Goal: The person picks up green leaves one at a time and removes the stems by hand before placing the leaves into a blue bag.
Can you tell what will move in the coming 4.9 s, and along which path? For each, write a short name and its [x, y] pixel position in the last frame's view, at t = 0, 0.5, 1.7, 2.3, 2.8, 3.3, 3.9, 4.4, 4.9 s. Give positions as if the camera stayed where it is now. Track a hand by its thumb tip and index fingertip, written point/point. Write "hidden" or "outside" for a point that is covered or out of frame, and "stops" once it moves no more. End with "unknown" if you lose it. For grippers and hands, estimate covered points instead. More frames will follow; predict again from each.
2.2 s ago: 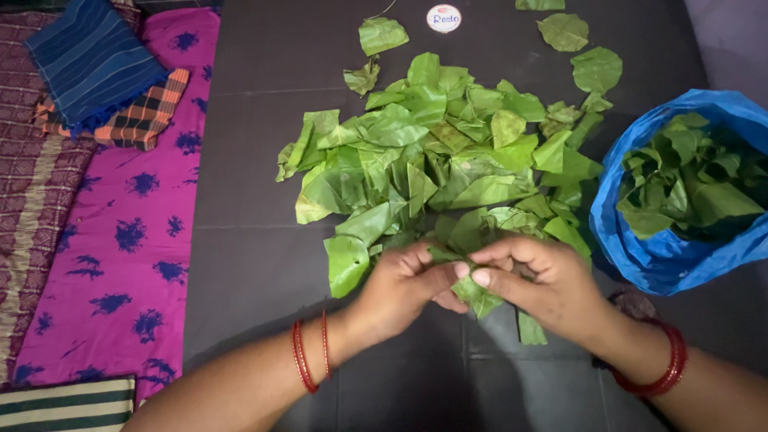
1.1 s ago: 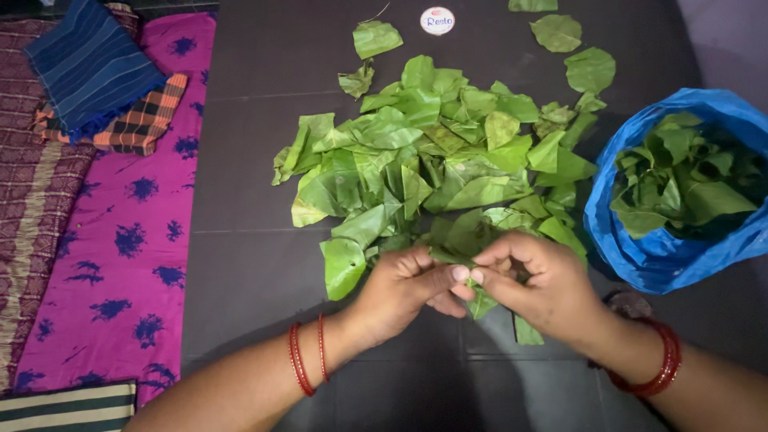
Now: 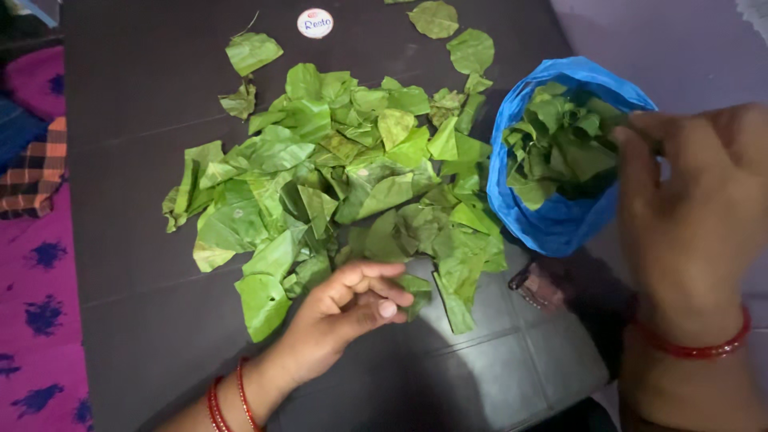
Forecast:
broad light green leaf: hidden hidden [349, 236] [362, 301] [361, 313] [360, 307] [357, 319] [350, 331] [355, 323]
left hand: [387, 308]/[401, 271] [393, 313]/[406, 279] [346, 297]/[323, 249] [367, 330]/[363, 316] [370, 316]/[373, 308] [365, 305]/[374, 303] [354, 292]/[366, 299] [358, 290]/[358, 308] [354, 289]/[359, 301]
right hand: [625, 159]/[637, 155] [568, 158]/[565, 156] [381, 255]/[378, 239] [387, 301]/[374, 269] [383, 292]/[368, 261] [378, 297]/[369, 284] [380, 288]/[370, 277] [374, 297]/[368, 283] [377, 290]/[372, 283]

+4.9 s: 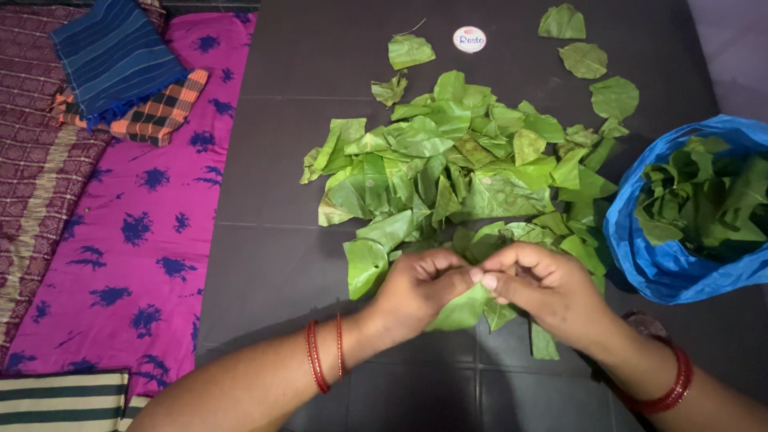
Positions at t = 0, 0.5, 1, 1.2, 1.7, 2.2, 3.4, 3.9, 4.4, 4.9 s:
broad light green leaf: [461, 307] [460, 309] [459, 306] [460, 300] [462, 302] [462, 299] [462, 299] [466, 292] [469, 289] [472, 290]

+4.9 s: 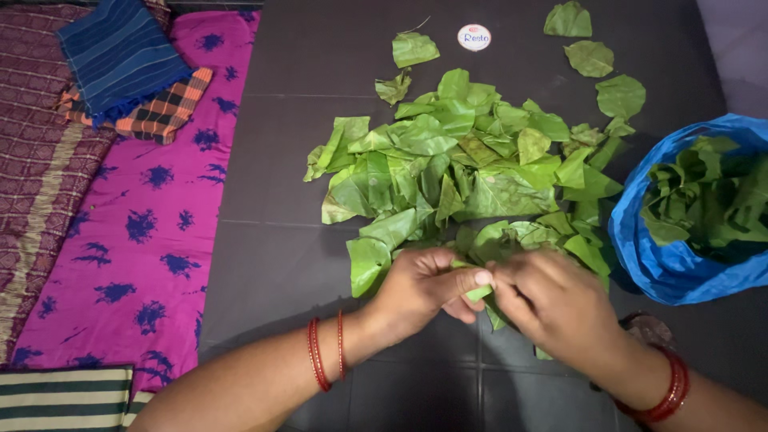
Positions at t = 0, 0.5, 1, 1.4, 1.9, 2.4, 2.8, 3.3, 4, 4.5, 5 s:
broad light green leaf: [475, 288] [476, 289] [476, 283] [473, 272] [473, 265] [480, 263] [572, 228] hidden hidden hidden hidden
blue plastic bag: [700, 209] [700, 209] [700, 209] [700, 209] [700, 209] [700, 209] [700, 209] [700, 209] [694, 224] [701, 221] [706, 229]
left hand: [483, 274]/[483, 283] [479, 277]/[478, 282] [480, 273]/[479, 286] [475, 271]/[476, 276] [480, 272]/[476, 281] [468, 261]/[474, 273] [475, 274]/[481, 278] [490, 276]/[496, 273] [656, 195]/[658, 175] [631, 184]/[635, 159] [750, 270]/outside
right hand: [495, 285]/[499, 270] [499, 279]/[483, 276] [496, 290]/[495, 275] [498, 283]/[487, 269] [500, 278]/[497, 267] [503, 277]/[491, 264] [588, 239]/[581, 225] [703, 192]/[720, 180] [695, 212]/[699, 178] [754, 232]/[743, 204] outside

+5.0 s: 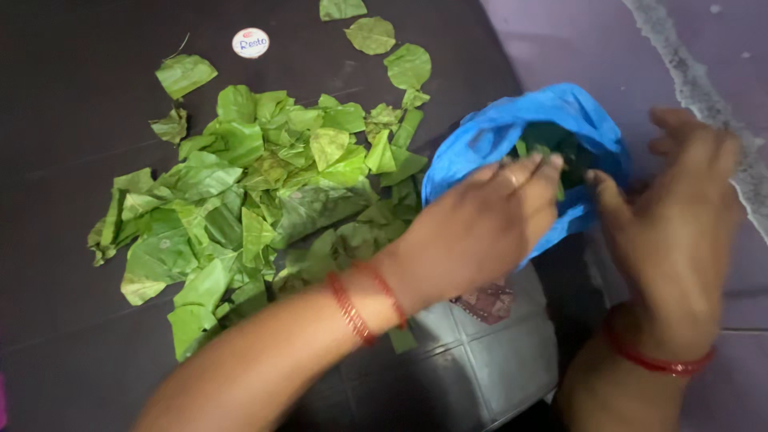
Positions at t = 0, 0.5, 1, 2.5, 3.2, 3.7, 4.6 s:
mottled dull green leaf: [363, 240] [363, 240] [363, 240] [334, 291] [322, 293] [331, 296] [336, 306]
blue plastic bag: [530, 166] [525, 170] [542, 155] stops
left hand: [523, 225]/[547, 193] [508, 207]/[537, 191] [306, 317]/[326, 283] [281, 315]/[268, 325] [277, 325]/[255, 258] [301, 337]/[273, 271] [307, 321]/[310, 315]
right hand: [595, 181]/[657, 120] [626, 166]/[675, 135] [498, 254]/[481, 221] [333, 293]/[321, 282] [316, 318]/[294, 283] [330, 314]/[344, 302] [320, 309]/[296, 275]

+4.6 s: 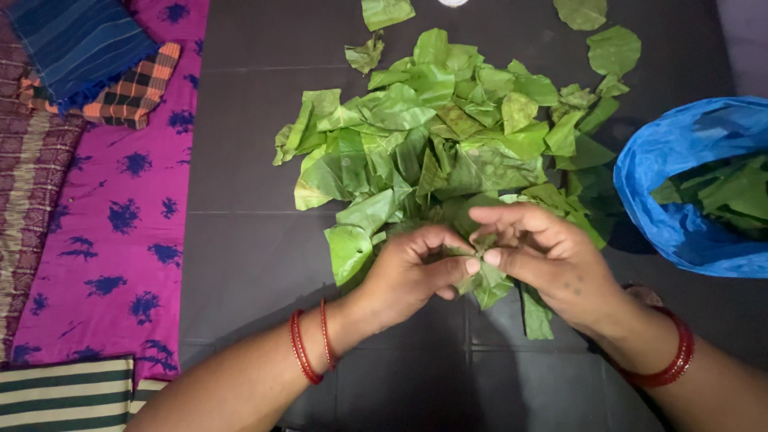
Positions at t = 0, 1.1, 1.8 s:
mottled dull green leaf: [482, 264] [469, 248] [455, 235]
left hand: [473, 265]/[471, 262] [467, 258]/[466, 255] [465, 256]/[469, 238]
right hand: [492, 258]/[477, 221] [490, 253]/[504, 250] [493, 264]/[466, 242]

